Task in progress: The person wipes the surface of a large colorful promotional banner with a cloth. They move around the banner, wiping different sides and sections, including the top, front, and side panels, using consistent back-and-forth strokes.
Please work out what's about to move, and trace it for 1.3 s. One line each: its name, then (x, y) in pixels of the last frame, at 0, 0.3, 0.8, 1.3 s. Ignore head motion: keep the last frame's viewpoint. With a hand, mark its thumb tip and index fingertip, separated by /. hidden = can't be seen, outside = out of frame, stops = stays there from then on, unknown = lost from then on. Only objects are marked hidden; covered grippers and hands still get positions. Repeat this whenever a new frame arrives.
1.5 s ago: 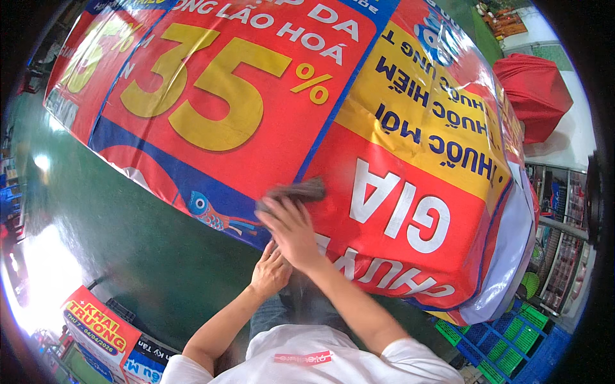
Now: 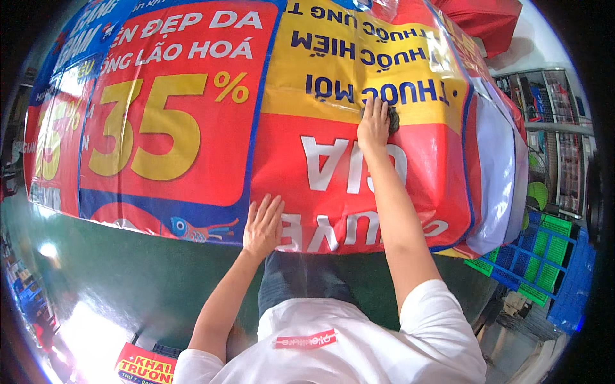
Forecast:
dark gray cloth: (389, 119) (333, 174) (415, 139) (400, 188)
left hand: (278, 222)/(281, 203) (276, 217)/(281, 200) (276, 209)/(277, 193) (366, 136)/(400, 140)
right hand: (363, 115)/(368, 99) (327, 192)/(327, 176) (421, 124)/(429, 117) (456, 142)/(448, 115)

